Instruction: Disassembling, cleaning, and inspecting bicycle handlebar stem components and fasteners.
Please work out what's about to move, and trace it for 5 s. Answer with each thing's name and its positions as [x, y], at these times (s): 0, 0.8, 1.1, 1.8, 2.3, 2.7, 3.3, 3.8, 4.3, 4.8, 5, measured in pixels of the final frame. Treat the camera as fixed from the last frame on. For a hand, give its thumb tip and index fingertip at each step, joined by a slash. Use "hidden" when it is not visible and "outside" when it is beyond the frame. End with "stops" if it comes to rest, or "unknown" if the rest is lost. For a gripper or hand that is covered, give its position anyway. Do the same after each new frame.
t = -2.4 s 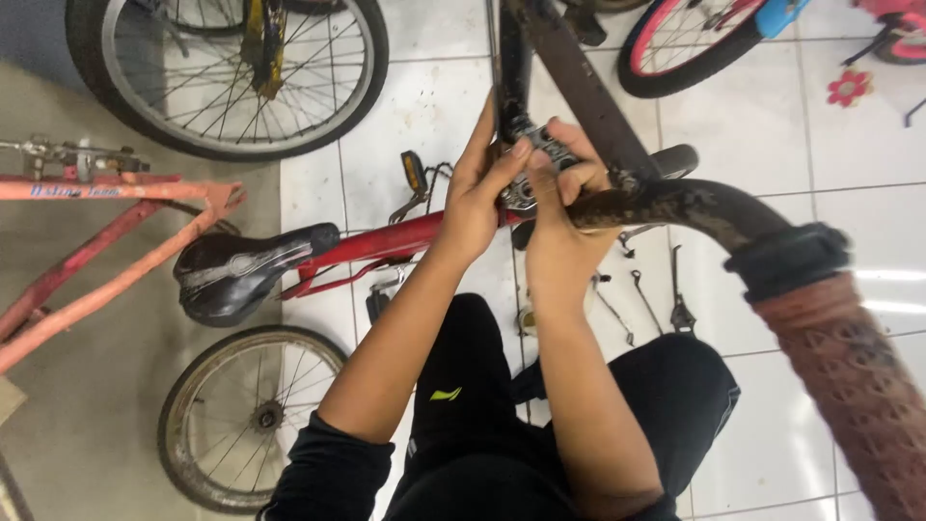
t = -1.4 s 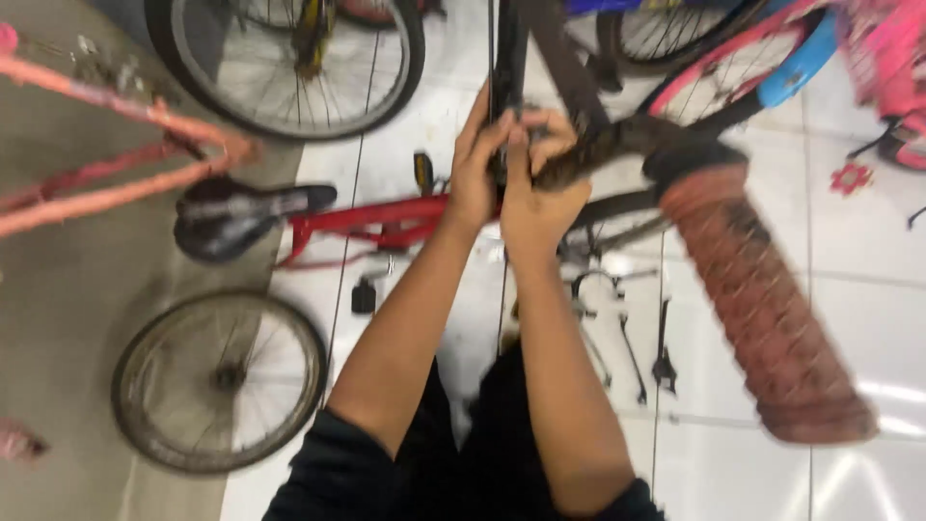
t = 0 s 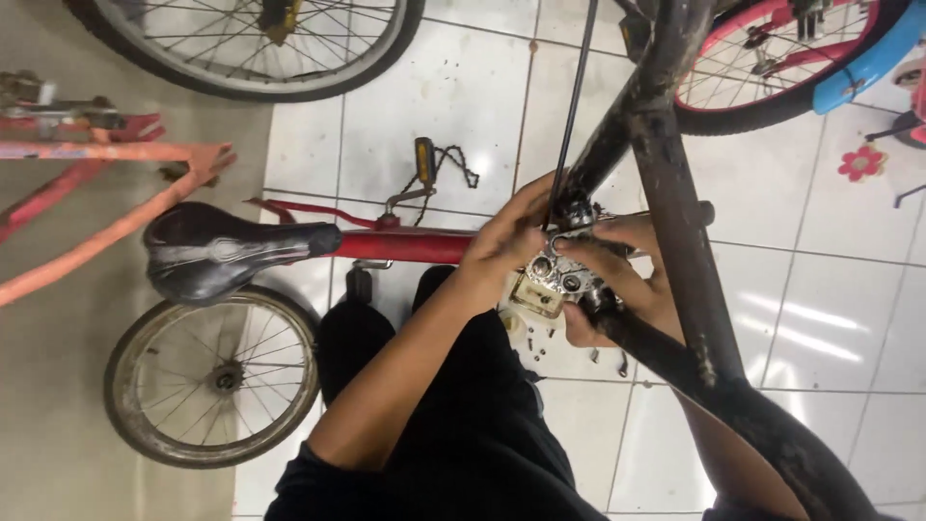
black bicycle handlebar with silver stem clamp: [576, 263] [552, 261] [548, 264] [549, 260] [549, 260] [549, 252] [548, 248] stops
left hand: [540, 232]/[561, 174] [528, 240]/[542, 224] [523, 246]/[538, 231] [529, 244]/[546, 236] [504, 213]/[528, 236] [500, 209]/[533, 218] [516, 234]/[529, 214] [518, 232]/[534, 218] [521, 231]/[538, 222] [520, 231]/[519, 223] [519, 229]/[535, 215]
right hand: [576, 299]/[564, 249] [553, 300]/[541, 247] [548, 305]/[538, 252] [556, 295]/[539, 249] [553, 304]/[539, 256] [554, 289]/[539, 243] [554, 289]/[541, 239] [553, 282]/[543, 238] stops

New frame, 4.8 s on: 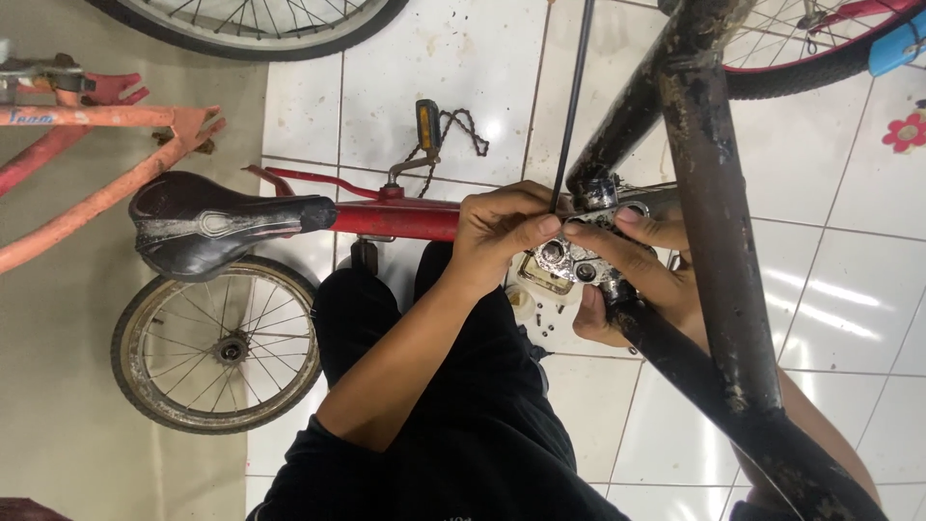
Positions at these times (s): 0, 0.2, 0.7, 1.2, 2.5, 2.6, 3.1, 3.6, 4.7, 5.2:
black bicycle handlebar with silver stem clamp: [587, 246] [588, 245] [579, 250] [580, 251] [640, 280] [643, 297] [660, 331] [658, 335] [628, 319] [624, 304]
left hand: [552, 227]/[553, 219] [554, 227]/[574, 213] [546, 223]/[560, 222] [544, 227]/[560, 225] [604, 269]/[614, 255] [610, 281]/[615, 270] [636, 310]/[635, 291] [637, 320]/[648, 309] [591, 299]/[593, 293] [588, 289]/[603, 264]
right hand: [589, 285]/[580, 240] [589, 285]/[581, 238] [586, 290]/[568, 240] [580, 295]/[566, 241] [569, 333]/[699, 268] [597, 358]/[708, 282] [633, 422]/[657, 327] [696, 339]/[733, 282] [613, 302]/[639, 211] [628, 294]/[637, 187]

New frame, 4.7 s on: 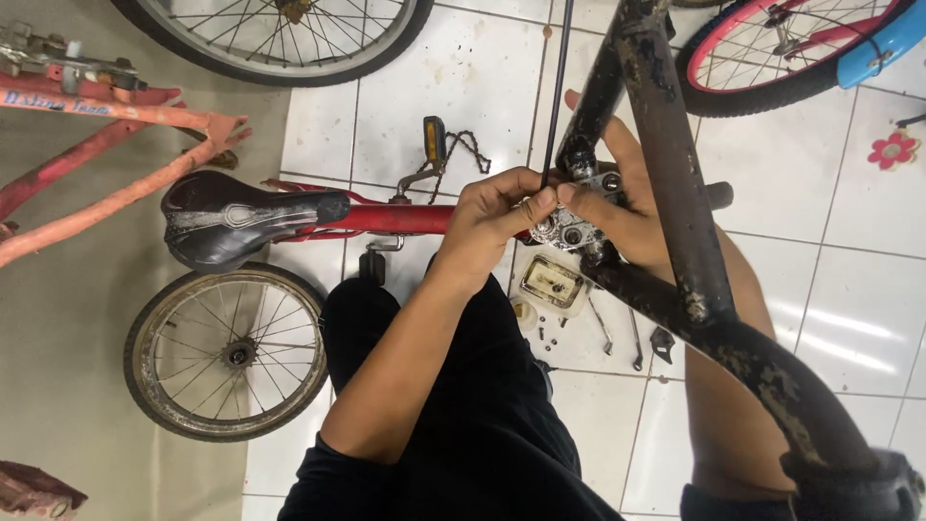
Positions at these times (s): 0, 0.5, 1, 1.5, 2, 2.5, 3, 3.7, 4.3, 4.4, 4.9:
black bicycle handlebar with silver stem clamp: [582, 211] [574, 193] [579, 192] [573, 189] [576, 189] [571, 192] [577, 204] [600, 219] [605, 217] [606, 216] [626, 211]
left hand: [551, 202]/[553, 198] [548, 194]/[562, 177] [540, 195]/[562, 179] [558, 202]/[567, 179] [542, 193]/[559, 174] [541, 199]/[556, 179] [550, 200]/[567, 179] [564, 202]/[566, 197] [562, 198]/[564, 203] [556, 195]/[568, 202] [531, 159]/[541, 140]
right hand: [567, 196]/[571, 103] [579, 189]/[569, 87] [573, 192]/[573, 96] [580, 199]/[569, 95] [578, 194]/[567, 100] [573, 200]/[561, 96] [580, 207]/[568, 108] [580, 214]/[570, 130] [555, 202]/[581, 123] [562, 197]/[596, 131] [626, 185]/[647, 121]

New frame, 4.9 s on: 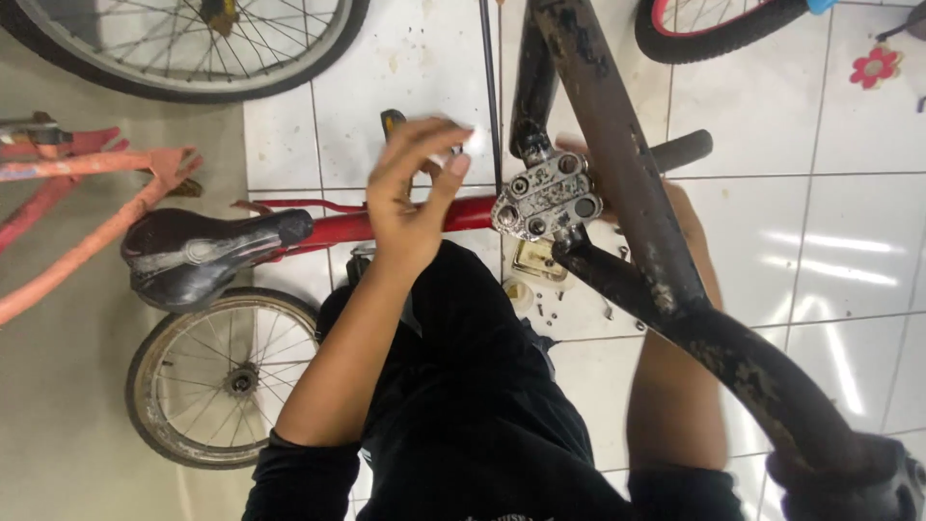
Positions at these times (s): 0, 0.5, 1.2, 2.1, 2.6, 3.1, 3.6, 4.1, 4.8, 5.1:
black bicycle handlebar with silver stem clamp: [547, 198] [585, 216] [624, 253] [779, 417] [779, 417] [779, 417] hidden hidden hidden hidden
dark blue rag: [538, 343] [538, 343] [538, 343] [538, 343] [538, 343] [538, 343] [538, 343] [509, 343] [504, 328] [511, 322]
left hand: [467, 152]/[473, 130] [609, 209]/[537, 90] [581, 202]/[526, 102] [577, 388]/[580, 334] [561, 432]/[562, 372] [487, 374]/[482, 328] [502, 361]/[494, 322] [496, 354]/[494, 322] [483, 350]/[482, 331] [485, 345]/[474, 333]
right hand: [568, 163]/[584, 89] [575, 189]/[583, 142] [627, 240]/[622, 216] [567, 402]/[587, 358] [589, 470]/[592, 416] [508, 387]/[492, 354] [513, 369]/[514, 360] [513, 357]/[505, 327] [566, 369]/[546, 344] [561, 321]/[554, 313]

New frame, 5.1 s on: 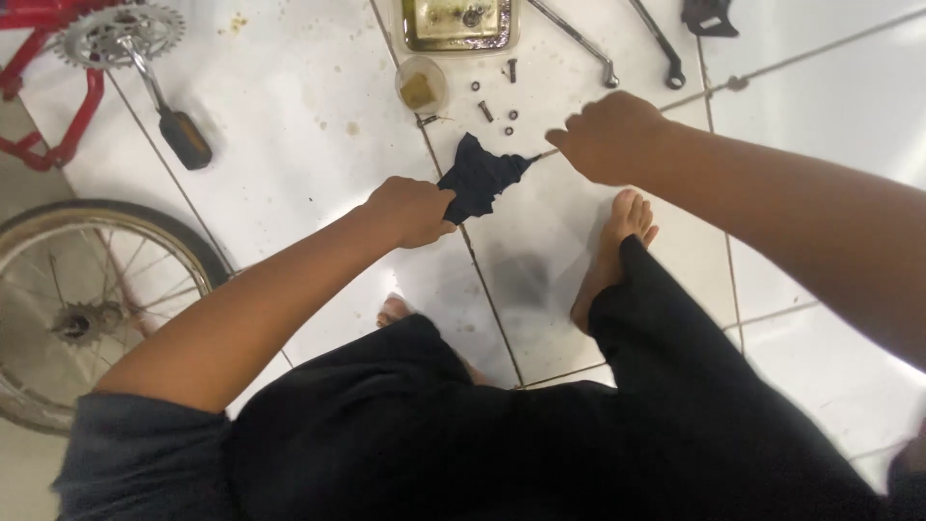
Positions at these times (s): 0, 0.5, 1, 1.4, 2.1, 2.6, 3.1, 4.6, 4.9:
dark blue rag: [479, 177] [491, 167] [503, 171] stops
small dark bolt: [485, 110] [485, 110] [485, 110] [493, 112] [478, 120] [491, 120] [510, 117] stops
left hand: [448, 227]/[433, 213] [450, 208]/[441, 193] [489, 145]/[478, 115] [504, 121]/[485, 114] [477, 129]/[474, 110] [494, 126]/[486, 114] [517, 123]/[507, 111] [514, 118]/[513, 114] [515, 117]/[517, 112]
right hand: [577, 145]/[565, 136] [529, 126]/[528, 101] [519, 122]/[520, 110] [526, 124]/[522, 101] [528, 128]/[519, 115] [526, 127]/[515, 114] [524, 124]/[515, 108] [532, 118]/[522, 106] [529, 118]/[520, 117]

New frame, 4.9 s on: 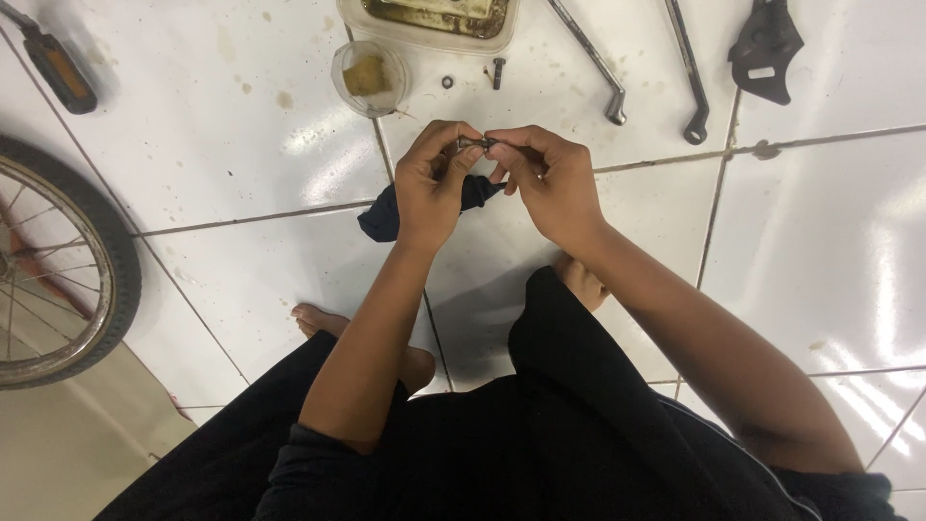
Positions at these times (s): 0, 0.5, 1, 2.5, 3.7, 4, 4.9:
small dark bolt: [470, 143] [471, 141] [485, 149] [451, 105] [449, 122] [456, 129] [375, 116]
small metal nut: [488, 143] [488, 141] [503, 151] [499, 118] [492, 126] stops
small metal washer: [475, 150] [475, 150] [475, 150] [475, 150] [485, 113] [474, 120] [468, 125]
left hand: [479, 143]/[482, 138] [481, 141]/[483, 137] [491, 147]/[492, 142] [453, 145]/[440, 104] [449, 135]/[448, 112] [449, 136]/[458, 123] [453, 114]/[438, 85]
right hand: [497, 147]/[487, 140] [495, 132]/[489, 145] [516, 116]/[492, 181] [498, 132]/[493, 105] [498, 117]/[493, 96] [482, 140]/[477, 106] [484, 140]/[497, 91]

